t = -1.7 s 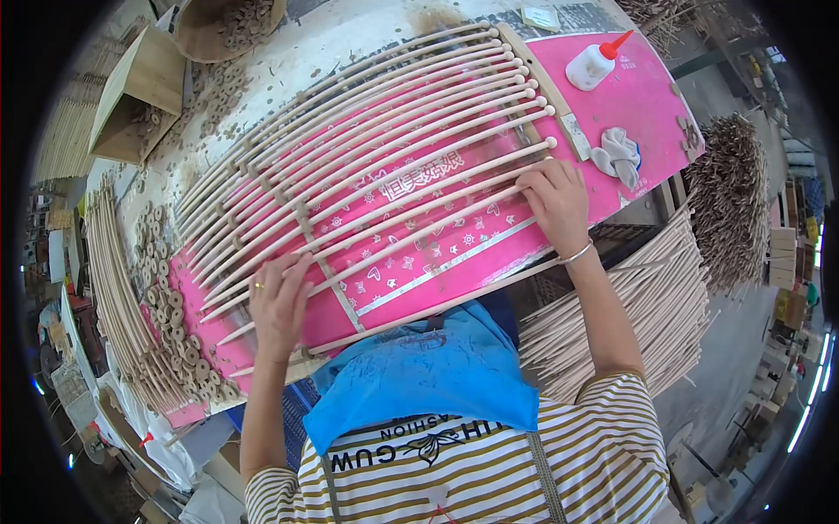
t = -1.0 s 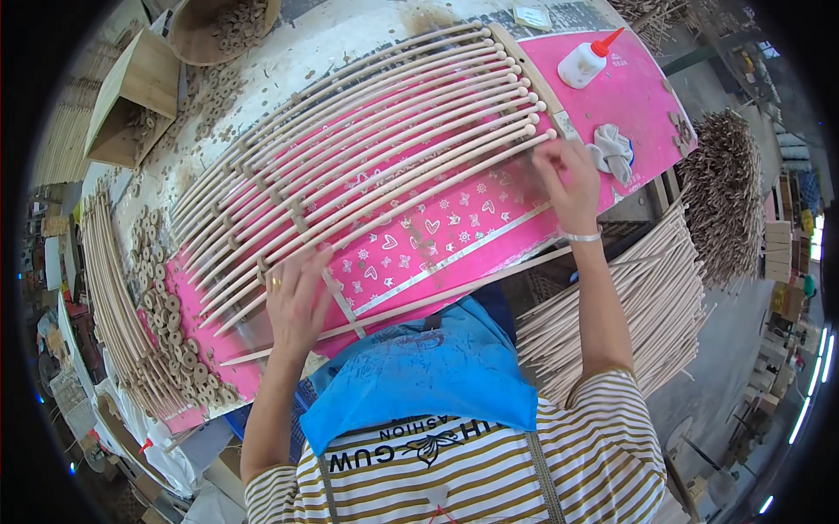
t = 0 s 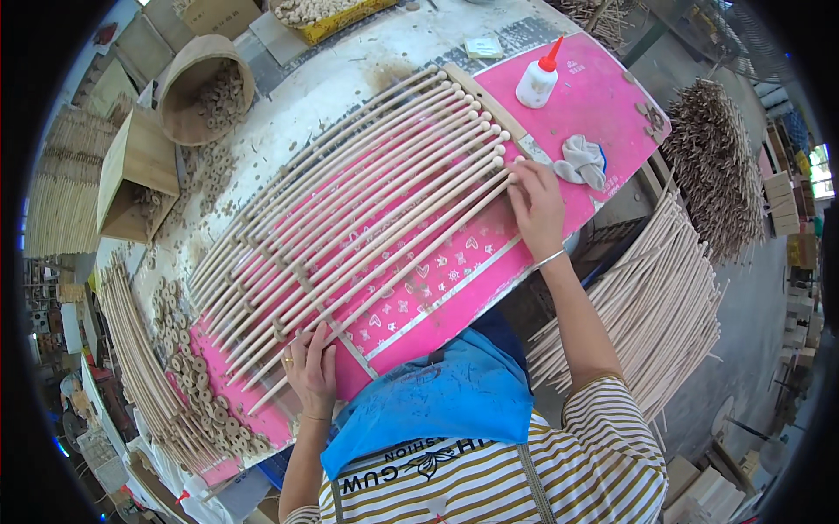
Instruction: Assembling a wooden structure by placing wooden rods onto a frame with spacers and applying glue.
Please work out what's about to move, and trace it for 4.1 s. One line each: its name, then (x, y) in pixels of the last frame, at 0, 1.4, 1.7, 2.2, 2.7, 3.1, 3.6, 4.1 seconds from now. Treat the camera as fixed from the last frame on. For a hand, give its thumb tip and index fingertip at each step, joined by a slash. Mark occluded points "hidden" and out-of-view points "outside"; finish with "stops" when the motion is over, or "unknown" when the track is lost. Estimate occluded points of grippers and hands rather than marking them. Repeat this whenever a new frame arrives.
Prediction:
left hand: (328, 346)/(321, 324) (312, 299)/(311, 277) (304, 301)/(303, 279) (300, 297)/(298, 277) (295, 295)/(290, 274) (296, 288)/(294, 268) (276, 252)/(268, 225) (286, 226)/(266, 193)
right hand: (516, 188)/(515, 170) (506, 131)/(505, 126) (495, 126)/(499, 126) (481, 116)/(489, 115) (480, 108)/(485, 109) (451, 83)/(453, 81) (432, 75)/(422, 72) (516, 149)/(513, 141)

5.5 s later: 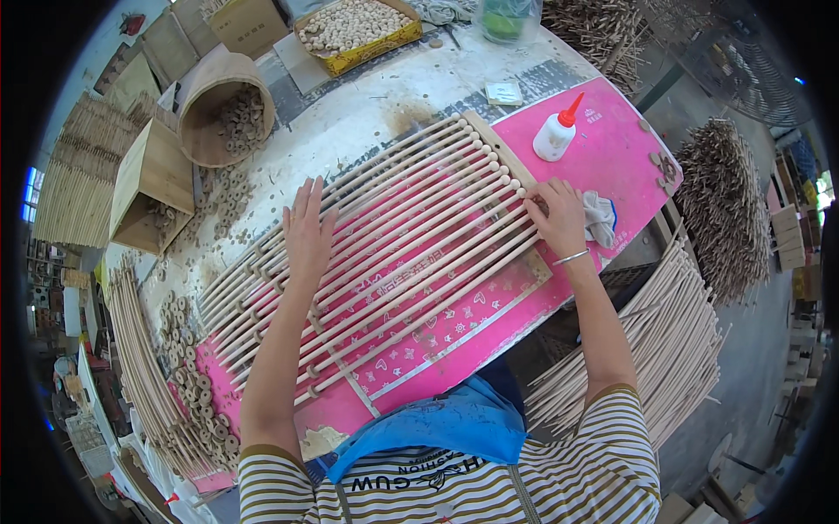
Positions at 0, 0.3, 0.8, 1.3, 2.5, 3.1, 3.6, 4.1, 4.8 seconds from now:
white glue bottle with red nozzle: (554, 136) (554, 136) (536, 134) (489, 134) (478, 137) (479, 142) (486, 142) (485, 148) (489, 155)
left hand: (333, 209)/(318, 179) (337, 197)/(321, 172) (346, 206)/(330, 182) (349, 206)/(332, 182) unknown
right hand: (531, 201)/(535, 195) (551, 154)/(577, 135) (525, 153)/(541, 127) (497, 148)/(506, 122) (485, 147)/(495, 123) (486, 150)/(499, 130) (490, 152)/(503, 132) (491, 156)/(503, 136) (495, 162)/(507, 142)

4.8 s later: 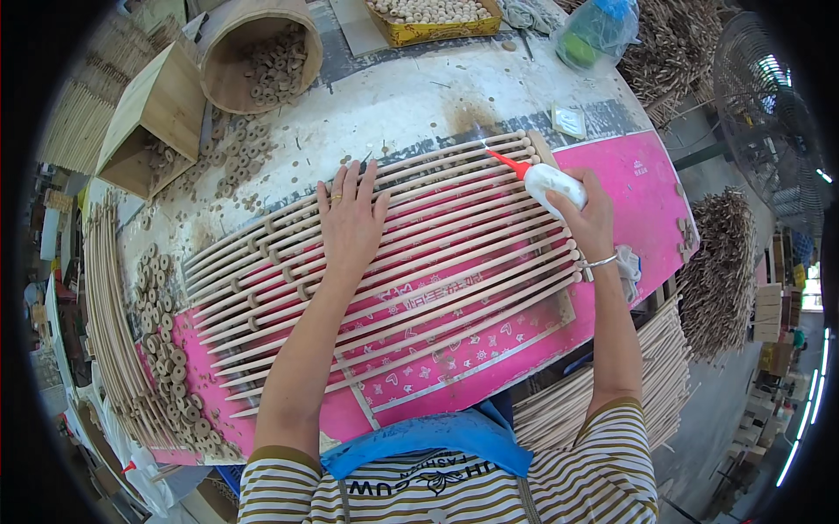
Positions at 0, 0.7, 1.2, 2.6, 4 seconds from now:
white glue bottle with red nozzle: (552, 187) (560, 202) (560, 210) (566, 230) (578, 260)
right hand: (551, 194)/(567, 177) (558, 208)/(572, 192) (560, 217)/(573, 202) (565, 237)/(580, 222) (577, 266)/(592, 250)

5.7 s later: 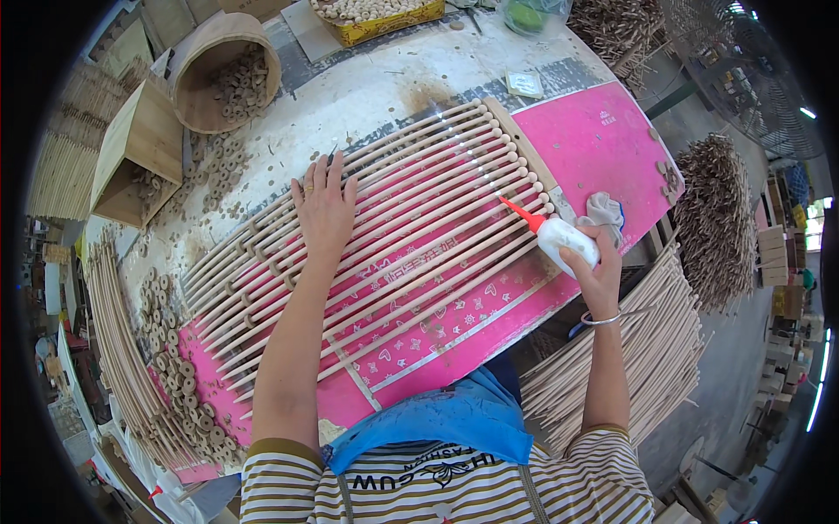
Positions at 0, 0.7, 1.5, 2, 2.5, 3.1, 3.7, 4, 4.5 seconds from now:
white glue bottle with red nozzle: (565, 244) (572, 257) (574, 273) (580, 286) (580, 292) (583, 296) (576, 301) (615, 199) (577, 121)
right hand: (563, 251)/(578, 234) (570, 268)/(585, 251) (570, 283)/(587, 266) (577, 295)/(593, 280) (578, 300)/(595, 285) (580, 304)/(597, 288) (575, 308)/(589, 293) (615, 209)/(615, 196) (572, 127)/(587, 114)

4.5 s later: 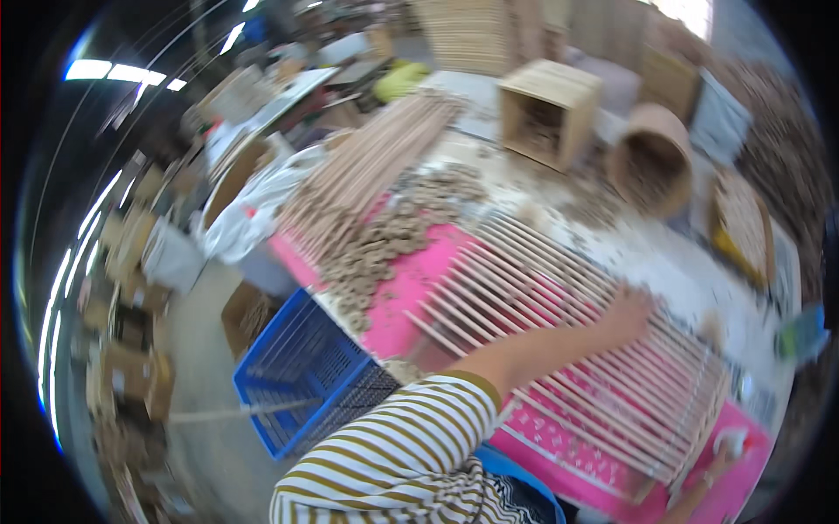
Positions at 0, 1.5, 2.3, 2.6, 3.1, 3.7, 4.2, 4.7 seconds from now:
ball-tipped wooden rod with ring: hidden (471, 387) (465, 375) (476, 374) (485, 401) (517, 427) (526, 440) (546, 443)
left hand: (644, 330)/(655, 300) (433, 388)/(429, 382) (429, 385)/(434, 347) (414, 389)/(430, 368) (408, 397)/(417, 393) (446, 403)/(457, 397) (471, 413)/(483, 408) (504, 421)/(516, 416)
right hand: (728, 442)/(741, 444) (554, 388)/(551, 381) (437, 387)/(441, 369) (483, 373)/(485, 357) (560, 404)/(570, 393) (588, 455)/(596, 433) (598, 478)/(599, 464) (620, 483)/(615, 479)

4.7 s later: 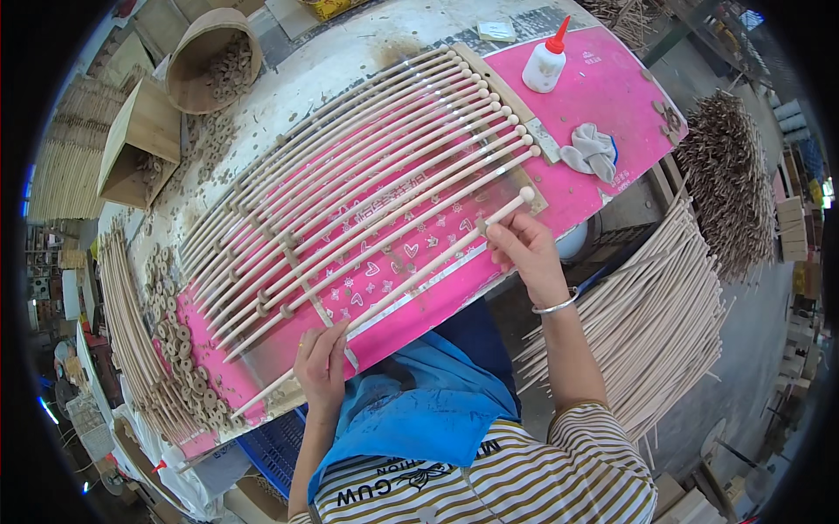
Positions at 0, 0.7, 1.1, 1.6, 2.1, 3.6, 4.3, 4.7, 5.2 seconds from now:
ball-tipped wooden rod with ring: (385, 301) (393, 263) (392, 270) stops
ball-tipped wooden rod with ring: (371, 250) (371, 250) (387, 230) (385, 270) (368, 298) (361, 322) (365, 304) (397, 241) (408, 231)
ball-tipped wooden rod with ring: (364, 236) (364, 236) (364, 236) (364, 236) (364, 236) (364, 236) (364, 236) (364, 236) (381, 229)
left hand: (342, 336)/(343, 322) (362, 273)/(361, 249) (334, 287)/(340, 261) (271, 369)/(256, 343) (328, 345)/(310, 295) (348, 348)/(350, 321) (363, 317)/(367, 291) (399, 249)/(405, 222) (401, 228)/(409, 203)
right hand: (492, 226)/(487, 229) (528, 210)/(532, 207) (501, 220)/(492, 217) (459, 204)/(439, 225) (368, 280)/(363, 295) (423, 263)/(413, 243) (457, 245)/(449, 236) (517, 201)/(514, 202) (524, 213)/(519, 208)

